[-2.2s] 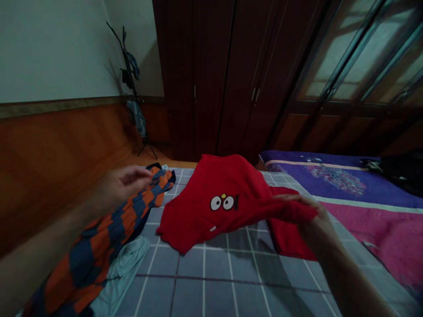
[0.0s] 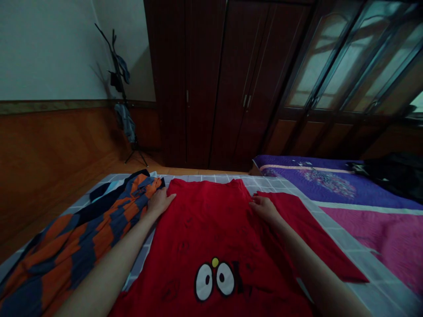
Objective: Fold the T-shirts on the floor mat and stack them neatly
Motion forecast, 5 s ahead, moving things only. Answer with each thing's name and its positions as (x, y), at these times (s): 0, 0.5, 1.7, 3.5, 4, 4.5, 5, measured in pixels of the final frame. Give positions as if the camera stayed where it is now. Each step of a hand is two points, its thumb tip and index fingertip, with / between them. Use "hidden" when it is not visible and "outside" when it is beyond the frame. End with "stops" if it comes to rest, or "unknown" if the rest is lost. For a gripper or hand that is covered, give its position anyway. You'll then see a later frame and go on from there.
red T-shirt with cartoon eyes: (211, 247) (207, 241) (206, 246) (208, 260) (210, 263) (209, 263) (207, 263)
left hand: (175, 194)/(170, 193) (168, 187)/(167, 189) (167, 193)/(169, 183) outside unknown
right hand: (249, 202)/(247, 203) (236, 185)/(237, 187) (243, 211)/(246, 192) outside outside outside outside

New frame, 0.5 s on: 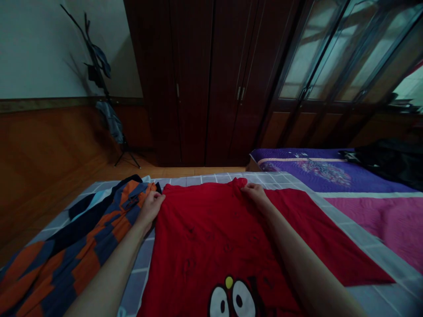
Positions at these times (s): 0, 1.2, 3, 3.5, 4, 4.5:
red T-shirt with cartoon eyes: (215, 251) (214, 258) (223, 287) (226, 290) (224, 290) (220, 288)
left hand: (165, 194)/(163, 196) (164, 200)/(166, 189) outside unknown
right hand: (241, 184)/(241, 186) (253, 215)/(254, 193) outside outside outside outside

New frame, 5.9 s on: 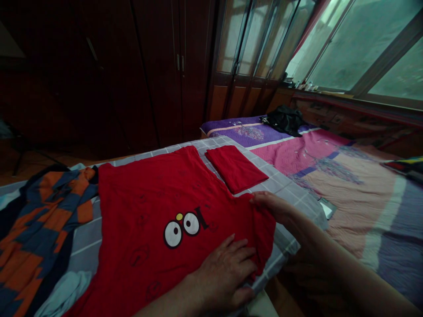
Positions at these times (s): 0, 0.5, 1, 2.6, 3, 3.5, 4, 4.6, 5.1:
left hand: (256, 300)/(258, 276) (256, 300)/(258, 276) (256, 303)/(258, 277) (254, 293)/(253, 268) (254, 292)/(256, 272) (240, 203)/(244, 195) (241, 202)/(246, 199) (237, 198)/(247, 198) (219, 205)/(222, 208)
right hand: (248, 205)/(251, 205) (250, 210)/(247, 207) (243, 206)/(238, 208) (241, 205)/(247, 205) (248, 216)/(255, 217) (258, 220)/(263, 225) (266, 226)/(266, 225) (270, 227)/(265, 216) (257, 240)/(248, 235)

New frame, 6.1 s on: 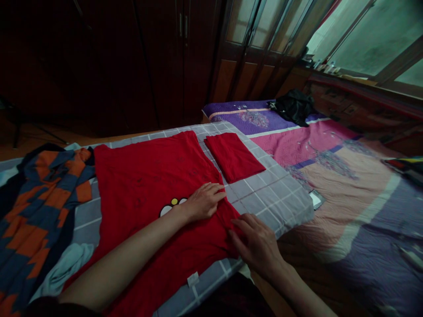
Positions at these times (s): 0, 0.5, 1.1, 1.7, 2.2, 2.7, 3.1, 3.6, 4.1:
red T-shirt with cartoon eyes: (165, 199) (166, 197) (167, 196) (174, 196) (176, 193) stops
left hand: (217, 204)/(227, 198) (215, 201)/(218, 204) (218, 201)/(223, 187) (69, 280)/(82, 271) (63, 294)/(63, 310) (85, 295)/(85, 278) (89, 288)/(80, 285) (79, 284)/(72, 285) (44, 297)/(45, 278)
right hand: (234, 232)/(230, 231) (237, 236)/(241, 248) (234, 225)/(238, 202) (188, 248)/(171, 219) (139, 316)/(106, 296) (141, 309)/(105, 295) (143, 306)/(106, 297) unknown

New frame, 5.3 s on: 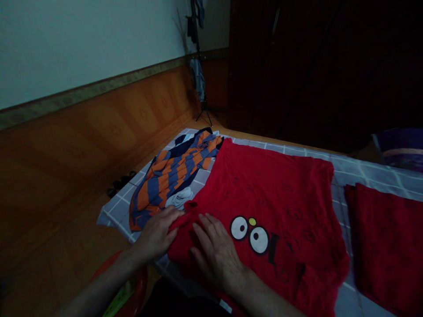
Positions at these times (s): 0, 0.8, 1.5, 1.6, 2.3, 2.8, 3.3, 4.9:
red T-shirt with cartoon eyes: (261, 217) (262, 219) (260, 218) (262, 219) (259, 218) (259, 218) (259, 218) (252, 219)
left hand: (177, 228)/(188, 219) (193, 247)/(196, 249) (182, 252)/(185, 252) (186, 254)/(194, 247) (183, 230)/(181, 233) (195, 233)/(203, 213) (222, 194)/(224, 177) (170, 244)/(187, 254)
right hand: (198, 248)/(192, 225) (214, 226)/(210, 210) (225, 214)/(223, 216) (225, 215)/(220, 211) (201, 242)/(199, 213) (194, 260)/(195, 226) (251, 240)/(254, 214) unknown

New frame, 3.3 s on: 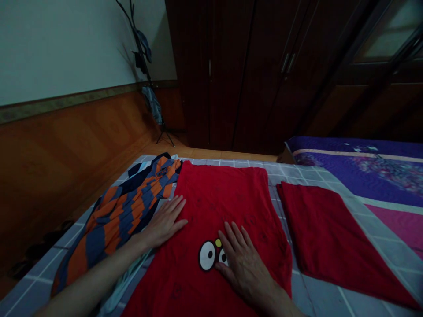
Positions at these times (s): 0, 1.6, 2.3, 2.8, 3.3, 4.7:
red T-shirt with cartoon eyes: (221, 234) (219, 238) (218, 242) (219, 265) (214, 277) (222, 223)
left hand: (186, 221)/(186, 202) outside (135, 288)/(150, 295) outside (130, 270)/(142, 276) (185, 181)/(186, 174)

